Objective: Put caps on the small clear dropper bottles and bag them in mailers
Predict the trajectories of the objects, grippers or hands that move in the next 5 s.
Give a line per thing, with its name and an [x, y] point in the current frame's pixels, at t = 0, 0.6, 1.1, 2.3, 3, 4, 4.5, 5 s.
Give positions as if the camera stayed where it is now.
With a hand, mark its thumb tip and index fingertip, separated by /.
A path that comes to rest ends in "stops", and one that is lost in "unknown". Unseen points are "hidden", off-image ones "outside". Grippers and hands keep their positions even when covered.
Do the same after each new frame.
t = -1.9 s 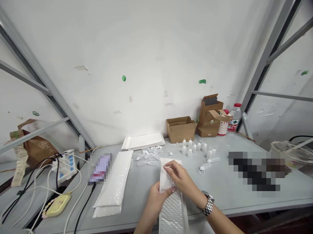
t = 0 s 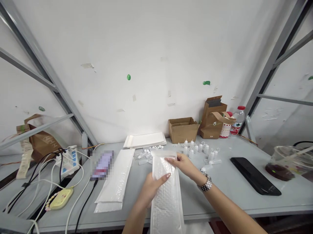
white bubble mailer: [166, 198] [164, 202] [135, 154] [117, 172] [120, 171] [116, 171] stops
white bubble mailer: [146, 139] [146, 139] hidden [147, 139] [146, 136] [153, 171] [163, 200] [166, 202]
small clear dropper bottle: [205, 168] [205, 168] [205, 168] [205, 168] [205, 168] [205, 168] [205, 170] [182, 160]
left hand: [170, 174]/[170, 171] [161, 168]/[164, 170] [130, 152]/[131, 149] [116, 196]/[107, 179] [119, 188]/[113, 172] [150, 166]/[150, 162] [158, 176]/[159, 175] [170, 184]/[167, 183]
right hand: [167, 158]/[167, 162] [170, 165]/[162, 172] [144, 151]/[145, 154] [150, 147]/[151, 141] [156, 138]/[159, 137] [171, 189]/[165, 180] [208, 170]/[202, 170] [183, 165]/[183, 151]

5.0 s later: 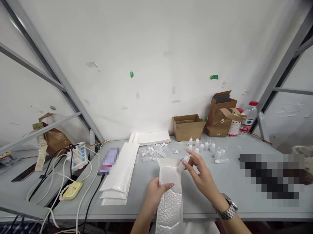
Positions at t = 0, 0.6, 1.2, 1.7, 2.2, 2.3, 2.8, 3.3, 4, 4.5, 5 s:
small clear dropper bottle: [197, 151] [197, 151] [197, 151] [196, 152] [178, 162] [177, 163] hidden hidden hidden hidden hidden
small clear dropper bottle: [190, 148] [190, 148] [190, 148] [190, 148] [190, 148] [190, 148] [190, 148] [190, 148] [174, 157] hidden hidden
left hand: [174, 183]/[171, 181] [169, 177]/[173, 177] [168, 176]/[171, 176] [173, 185]/[168, 180] [176, 190]/[171, 183] [176, 191]/[171, 183] [175, 185]/[171, 180] [173, 183]/[169, 179] [174, 188]/[170, 182] [173, 181]/[173, 181] [169, 176]/[169, 175]
right hand: [188, 164]/[187, 150] [181, 166]/[175, 161] [187, 159]/[184, 159] [196, 146]/[196, 148] [181, 159]/[179, 160] [179, 159]/[178, 158] [178, 163]/[176, 163] [188, 147]/[188, 148] [176, 155]/[174, 161] [164, 162]/[166, 166] [160, 164]/[164, 174]

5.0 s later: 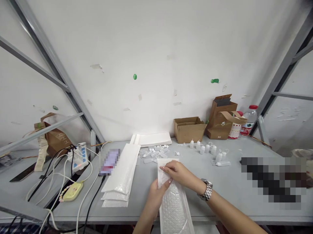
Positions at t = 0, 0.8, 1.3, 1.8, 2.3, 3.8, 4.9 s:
white bubble mailer: [173, 200] [166, 203] [134, 150] [124, 165] [124, 165] [134, 169] [128, 165]
stack of white bubble mailers: [121, 178] [121, 178] [121, 178] [121, 178] [121, 178] [122, 174] [116, 169]
left hand: [171, 178]/[171, 177] [168, 179]/[168, 175] [131, 147]/[131, 141] [106, 185]/[114, 177] [124, 196]/[119, 176] [119, 163]/[122, 168] [122, 172]/[116, 168]
right hand: [163, 166]/[166, 175] [170, 175]/[176, 174] [143, 149]/[145, 148] [122, 185]/[124, 186] [128, 186]/[123, 185] [132, 173]/[142, 172] [125, 178]/[133, 160]

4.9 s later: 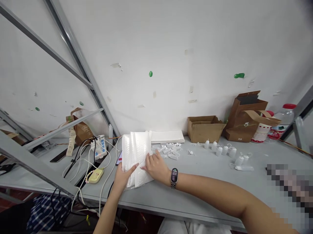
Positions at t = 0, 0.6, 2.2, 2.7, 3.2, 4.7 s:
white bubble mailer: [142, 158] [140, 156] [131, 158] [142, 145] [141, 145] [144, 146]
stack of white bubble mailers: [132, 161] [127, 158] [123, 162] [137, 148] stops
left hand: [137, 164]/[131, 159] [135, 166]/[125, 160] [130, 155]/[128, 153] [143, 143]/[142, 144] [137, 143]/[131, 137] [149, 179]/[150, 170]
right hand: [140, 169]/[146, 154] [140, 165]/[148, 154] [149, 158]/[148, 155] [153, 163]/[154, 159] [165, 144]/[162, 143] [186, 137]/[184, 135]

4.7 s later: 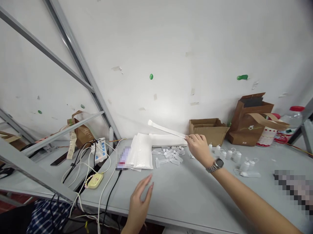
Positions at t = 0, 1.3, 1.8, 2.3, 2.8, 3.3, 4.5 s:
white bubble mailer: [168, 131] [201, 150] [163, 177] [177, 199] [179, 200] [181, 205] [183, 179]
small clear dropper bottle: [251, 174] [251, 174] [251, 174] [250, 175] [226, 175] [189, 168] hidden
smartphone with lit purple screen: [124, 158] [119, 154] stops
left hand: [149, 186]/[150, 175] [115, 169]/[112, 174] [158, 170]/[157, 162] [168, 180]/[168, 179] [171, 181]/[172, 181] [179, 188]/[179, 187] [173, 151]/[177, 154]
right hand: [188, 140]/[186, 139] [221, 177]/[217, 173] [185, 203]/[176, 197] [258, 181]/[252, 172] [229, 178]/[229, 175] [187, 170]/[185, 167] [212, 144]/[210, 142]

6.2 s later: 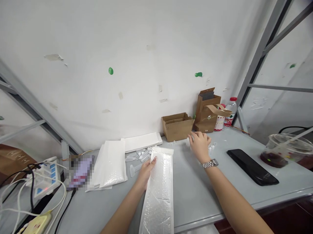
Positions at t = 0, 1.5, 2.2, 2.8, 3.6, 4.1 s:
white bubble mailer: [159, 192] [160, 193] [160, 186] [159, 198] [148, 206] [142, 208]
small clear dropper bottle: [189, 142] [161, 153] hidden hidden hidden hidden
left hand: [157, 158]/[159, 162] [155, 157]/[159, 158] [164, 168]/[166, 165] [162, 167]/[164, 166] [157, 159]/[158, 157] [156, 169]/[151, 153]
right hand: [188, 136]/[189, 133] [164, 153]/[163, 151] [169, 150]/[164, 152] [165, 162]/[162, 163] [166, 173]/[159, 166] [162, 160]/[158, 158]

